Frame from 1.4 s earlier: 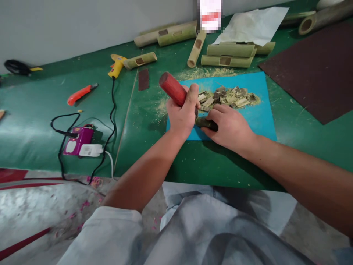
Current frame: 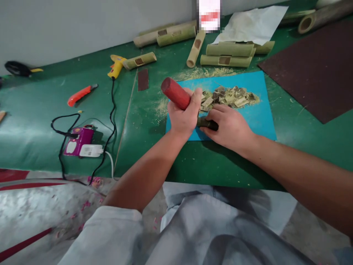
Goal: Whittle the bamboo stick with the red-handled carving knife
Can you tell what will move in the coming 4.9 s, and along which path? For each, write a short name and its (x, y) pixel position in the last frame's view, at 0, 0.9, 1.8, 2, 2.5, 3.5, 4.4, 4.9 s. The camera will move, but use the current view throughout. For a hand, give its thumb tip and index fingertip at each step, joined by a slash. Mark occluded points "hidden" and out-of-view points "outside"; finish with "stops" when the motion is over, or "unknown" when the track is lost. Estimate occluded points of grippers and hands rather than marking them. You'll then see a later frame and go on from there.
red-handled carving knife: (181, 99) (186, 99) (178, 97) (177, 97) (178, 94) (179, 98) (174, 97) (178, 96)
left hand: (201, 86)/(195, 107) (207, 89)/(193, 112) (199, 83)/(193, 104) (191, 87)/(191, 104) (181, 94)/(191, 99) (184, 92)/(194, 105) (176, 80)/(186, 101) (193, 80)/(190, 99)

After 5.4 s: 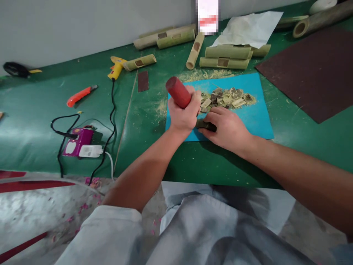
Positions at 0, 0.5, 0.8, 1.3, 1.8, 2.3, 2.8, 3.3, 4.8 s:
left hand: (205, 83)/(192, 109) (192, 79)/(188, 102) (193, 80)/(189, 100) (205, 85)/(193, 110) (193, 79)/(190, 101) (198, 81)/(190, 101) (198, 85)/(189, 105) (193, 77)/(190, 101) (202, 87)/(192, 109)

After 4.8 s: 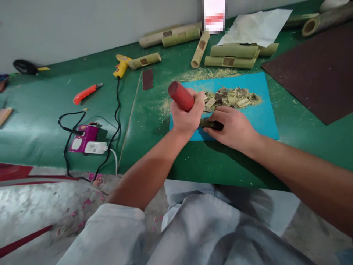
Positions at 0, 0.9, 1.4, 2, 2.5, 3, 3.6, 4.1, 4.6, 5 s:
red-handled carving knife: (186, 102) (162, 21) (176, 101) (191, 116) (192, 117) (185, 117) (176, 117) (189, 116) stops
thin dark green bamboo stick: (207, 123) (209, 125) (209, 127) (212, 128) (213, 128) (210, 127) stops
left hand: (209, 86)/(197, 108) outside/(182, 40) (196, 97)/(199, 101) (207, 123)/(212, 118) (210, 129)/(212, 122) (207, 119)/(207, 118) (203, 121)/(199, 123) (205, 122)/(211, 117) (208, 122)/(211, 116) (205, 118)/(209, 119)
right hand: (207, 128)/(213, 129) (217, 128)/(214, 121) (216, 130)/(216, 124) (216, 130)/(217, 126) (216, 129)/(219, 127) (211, 130)/(218, 127) stops

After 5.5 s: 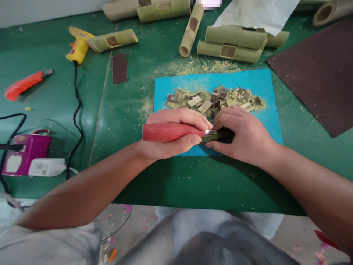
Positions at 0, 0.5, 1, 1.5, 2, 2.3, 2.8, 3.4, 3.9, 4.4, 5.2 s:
red-handled carving knife: (180, 132) (180, 131) (180, 131) (162, 134) (159, 137) (158, 138) (180, 136) (181, 134) (161, 136) (163, 128) (181, 131)
left hand: (205, 142)/(209, 134) (205, 140)/(209, 134) (209, 144)/(208, 135) (199, 136)/(192, 139) (195, 137)/(187, 139) (196, 137)/(188, 139) (208, 149)/(208, 136) (209, 141)/(207, 137) (201, 138)/(192, 139) (197, 135)/(195, 132) (207, 139)/(209, 133)

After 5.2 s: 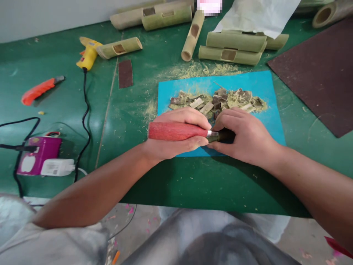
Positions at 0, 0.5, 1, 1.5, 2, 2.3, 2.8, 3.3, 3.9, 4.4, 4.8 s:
red-handled carving knife: (184, 132) (184, 131) (170, 135) (162, 138) (153, 112) (173, 121) (191, 136) (206, 130) (132, 85) (166, 105) (188, 103)
thin dark green bamboo stick: (208, 138) (207, 138) (206, 138) (206, 138) (205, 140) (204, 165) (204, 165) (204, 165) (206, 149) (205, 128) (209, 125)
left hand: (209, 140)/(210, 133) (205, 135)/(211, 135) (203, 134)/(198, 138) (199, 135)/(193, 140) (187, 104)/(180, 111) (199, 124)/(194, 111) (213, 149)/(212, 110) (216, 158)/(205, 117) (118, 53)/(136, 61) (200, 98)/(194, 108) (217, 100)/(211, 105)
right hand: (210, 141)/(218, 138) (210, 141)/(219, 138) (210, 142)/(217, 137) (209, 143)/(216, 137) (214, 132)/(215, 122) (216, 133)/(215, 112) (209, 135)/(192, 126) (216, 130)/(206, 119) (229, 153)/(225, 145) (215, 129)/(214, 129) (216, 133)/(215, 127)

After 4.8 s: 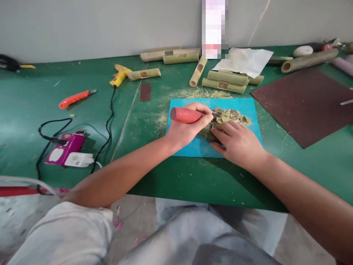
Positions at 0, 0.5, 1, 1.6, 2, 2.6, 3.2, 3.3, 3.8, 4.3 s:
red-handled carving knife: (192, 116) (195, 113) (201, 110) (196, 110) (199, 117) (196, 115) (196, 115) (197, 115) (202, 116) (199, 109)
left hand: (212, 115)/(208, 118) (214, 111)/(206, 119) (216, 110)/(207, 121) (215, 108)/(207, 119) (218, 115)/(207, 123) (216, 111)/(206, 121) (215, 111)/(206, 121) (215, 111)/(206, 122) (212, 112)/(203, 124) (222, 106)/(209, 120)

